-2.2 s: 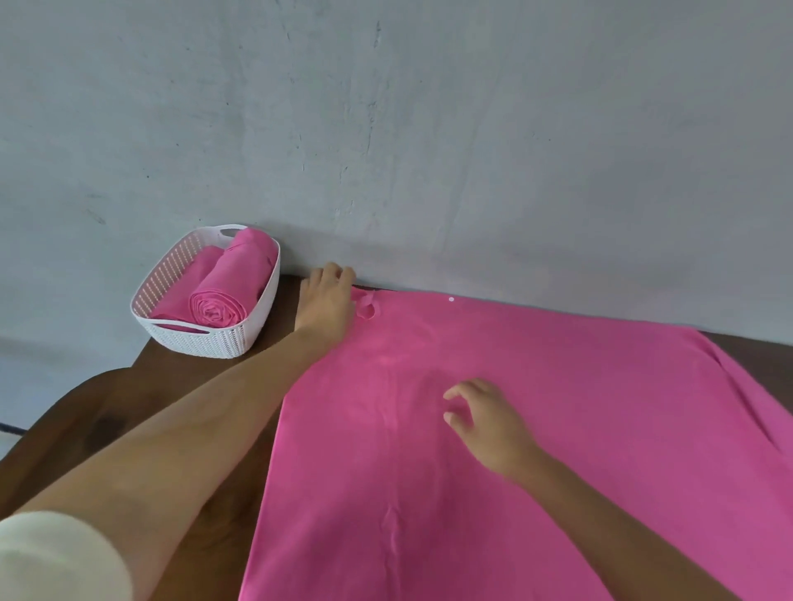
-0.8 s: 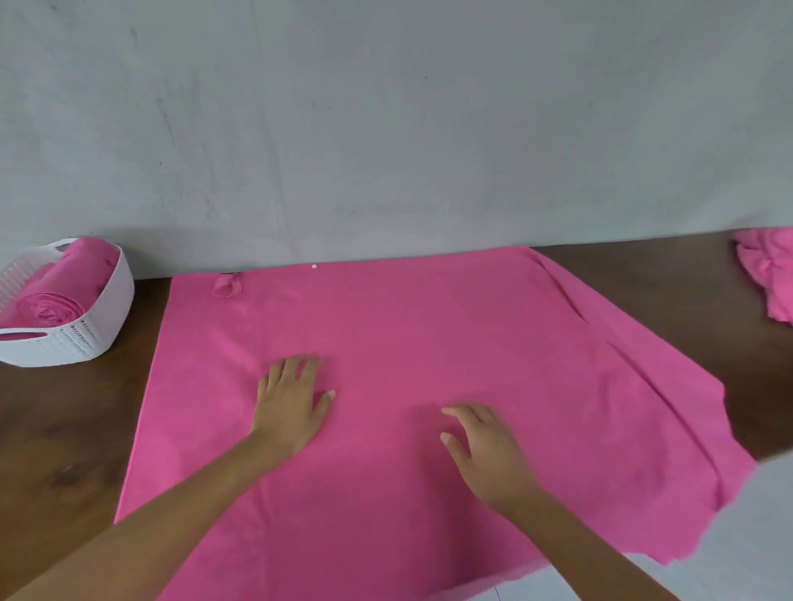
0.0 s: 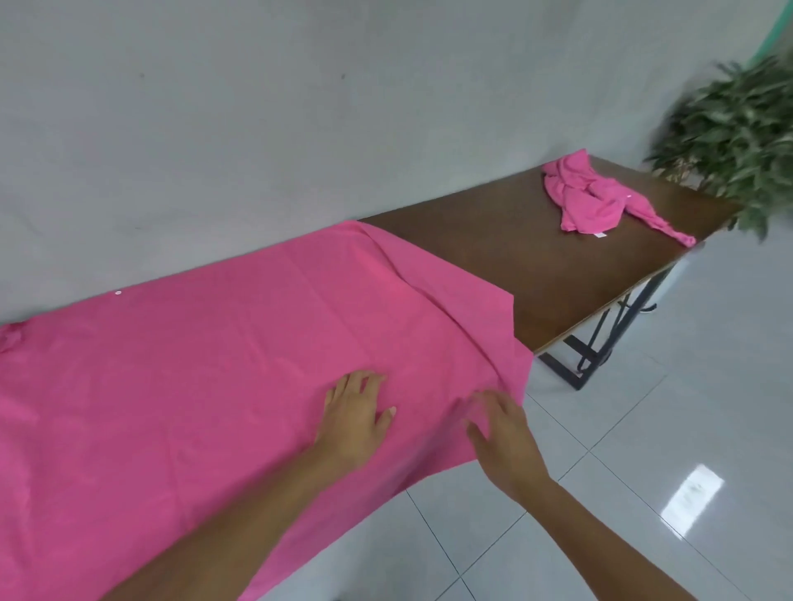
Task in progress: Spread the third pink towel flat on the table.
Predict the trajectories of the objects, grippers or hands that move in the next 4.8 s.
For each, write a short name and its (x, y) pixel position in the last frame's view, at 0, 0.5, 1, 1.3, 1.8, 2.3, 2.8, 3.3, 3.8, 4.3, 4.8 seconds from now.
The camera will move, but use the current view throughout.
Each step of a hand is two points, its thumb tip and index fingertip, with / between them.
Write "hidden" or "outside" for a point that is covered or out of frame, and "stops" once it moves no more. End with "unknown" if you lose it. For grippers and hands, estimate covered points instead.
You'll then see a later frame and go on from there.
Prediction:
large pink towel with snap buttons: (254, 390) (301, 354) (328, 342) (331, 338) (332, 349) (330, 372) (348, 362) (350, 364) (348, 364) (347, 363) (355, 363)
left hand: (391, 404)/(382, 375) (452, 372)/(440, 349) (449, 371)/(440, 352) (450, 376)/(442, 358) (452, 357)/(442, 351) (453, 359)/(441, 354) (453, 359)/(441, 353) (454, 358)/(442, 353) (454, 358)/(442, 353) (453, 360)/(440, 354) (439, 288)/(424, 282)
right hand: (467, 421)/(471, 398) (505, 387)/(496, 374) (530, 340)/(527, 335) (523, 348)/(527, 348) (558, 319)/(559, 323) (578, 280)/(578, 285) (589, 318)/(582, 308) (594, 290)/(587, 276) (588, 276)/(590, 265) (590, 276)/(597, 269) (542, 250)/(541, 243)

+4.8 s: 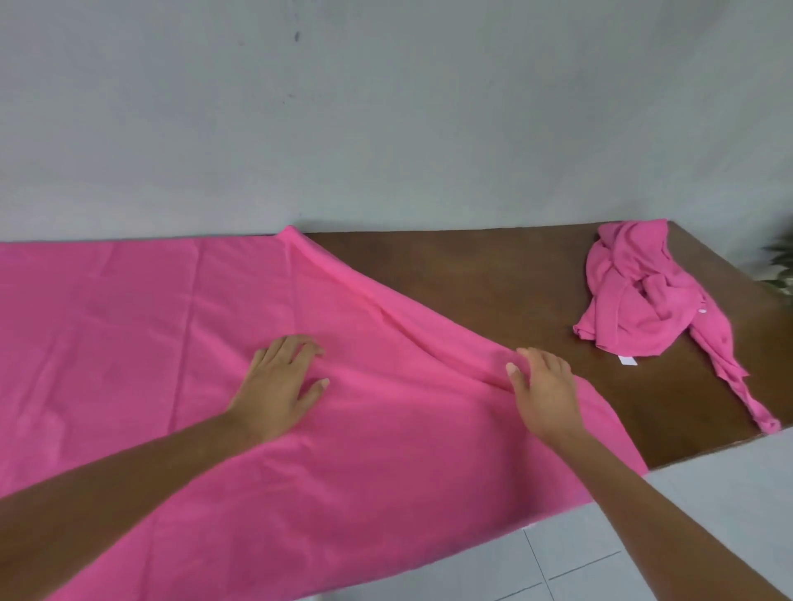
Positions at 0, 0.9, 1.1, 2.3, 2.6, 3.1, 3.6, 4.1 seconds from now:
large pink towel with snap buttons: (235, 415) (238, 366) (238, 370) (248, 364) (244, 369) (260, 350) (272, 369) (289, 372)
left hand: (322, 383)/(316, 362) (334, 333)/(334, 305) stops
right hand: (514, 368)/(521, 354) (411, 325)/(407, 333) (424, 321)/(424, 315) (442, 323)/(440, 317) (465, 320)/(475, 324) (483, 272)/(470, 249) (457, 286)/(462, 273) (458, 254)/(474, 243)

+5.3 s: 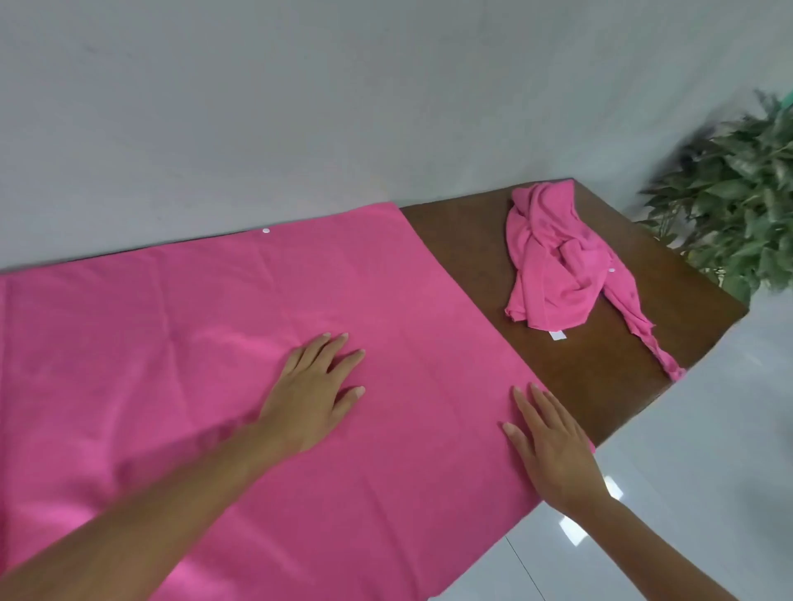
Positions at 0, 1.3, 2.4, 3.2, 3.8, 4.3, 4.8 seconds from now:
large pink towel with snap buttons: (235, 403) (356, 399) (335, 461) (214, 492) outside outside outside
left hand: (359, 386)/(360, 348) (466, 307)/(476, 308) (401, 336)/(393, 339) (311, 376)/(293, 375) (196, 429)/(177, 431) outside outside
right hand: (510, 422)/(517, 385) (569, 435)/(563, 402) (547, 506)/(565, 506) (459, 597)/outside outside outside outside

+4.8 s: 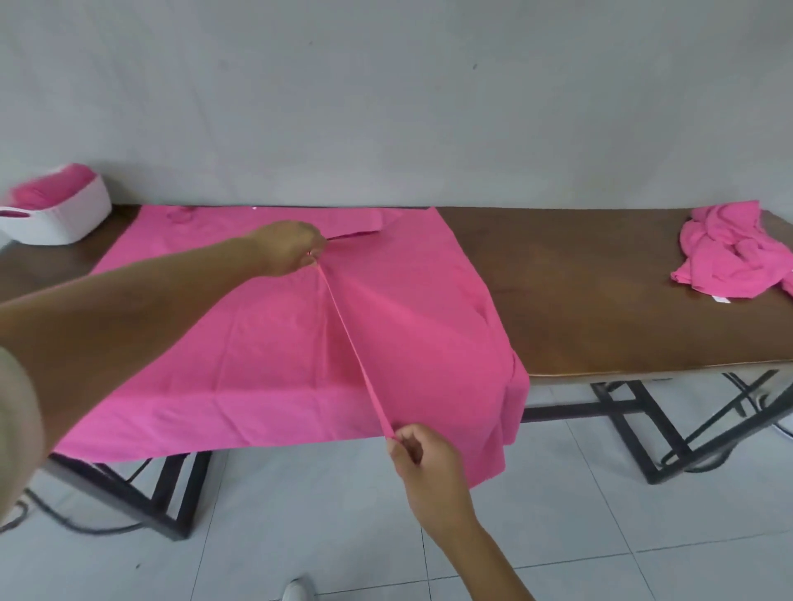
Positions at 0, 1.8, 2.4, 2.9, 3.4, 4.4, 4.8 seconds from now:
large pink towel with snap buttons: (328, 335) (137, 352) (187, 336) (175, 333) (222, 321) (217, 285) (225, 287)
left hand: (310, 259)/(308, 259) (33, 253)/(42, 226) (38, 338)/(52, 305) (70, 307)/(80, 276) (158, 258)/(154, 241) (171, 281)/(174, 291) (161, 253)/(153, 249)
right hand: (391, 442)/(399, 459) outside (51, 400)/(55, 385) (152, 353)/(153, 341) (220, 306)/(216, 296) (240, 234)/(242, 230) (234, 245)/(234, 242)

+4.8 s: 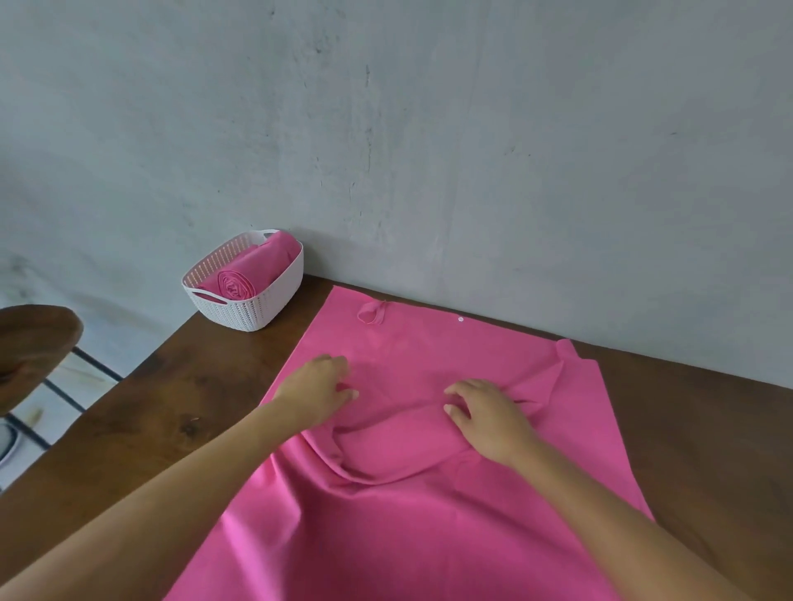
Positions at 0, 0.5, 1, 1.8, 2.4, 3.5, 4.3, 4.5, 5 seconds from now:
large pink towel with snap buttons: (428, 471) (431, 440) (414, 422) (409, 409) (420, 435) (433, 465) (411, 469) (409, 468) (431, 471)
left hand: (355, 391)/(345, 378) (355, 387)/(339, 381) (337, 350)/(318, 351) (344, 310)/(338, 312) (343, 352)/(339, 355) (340, 351)/(334, 354) (327, 349)/(321, 360) (329, 345)/(326, 353) (312, 316)/(312, 324)
right hand: (450, 402)/(445, 390) (385, 351)/(383, 337) (364, 327)/(365, 316) (388, 283)/(382, 292) (460, 322)/(453, 324) (516, 467)/(519, 472) (509, 390)/(527, 406) (532, 380)/(536, 396) (642, 407)/(625, 399)

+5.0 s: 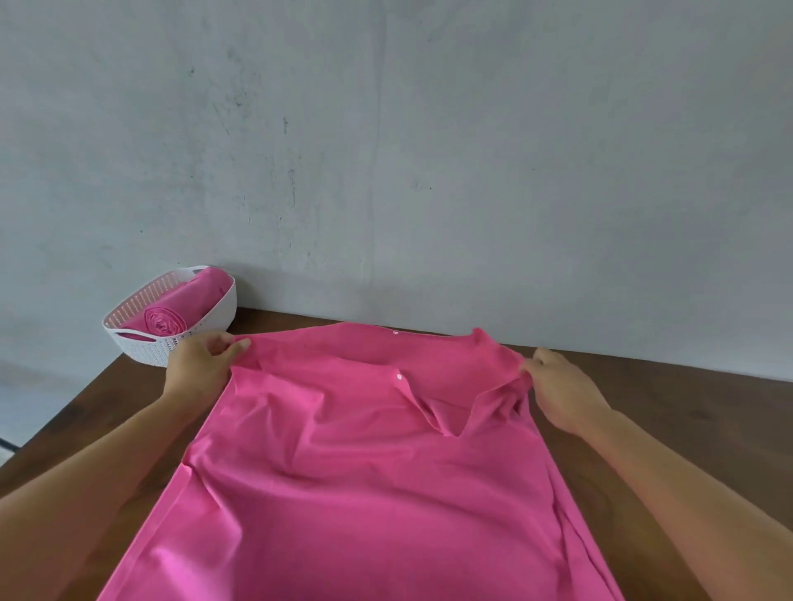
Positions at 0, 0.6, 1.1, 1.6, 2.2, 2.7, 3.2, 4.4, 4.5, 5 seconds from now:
large pink towel with snap buttons: (372, 471) (352, 534) outside outside outside hidden hidden outside outside outside
left hand: (246, 341)/(248, 349) (164, 352)/(158, 362) (28, 487)/(18, 501) outside outside outside unknown
right hand: (540, 386)/(528, 381) (625, 447)/(614, 426) outside outside outside unknown

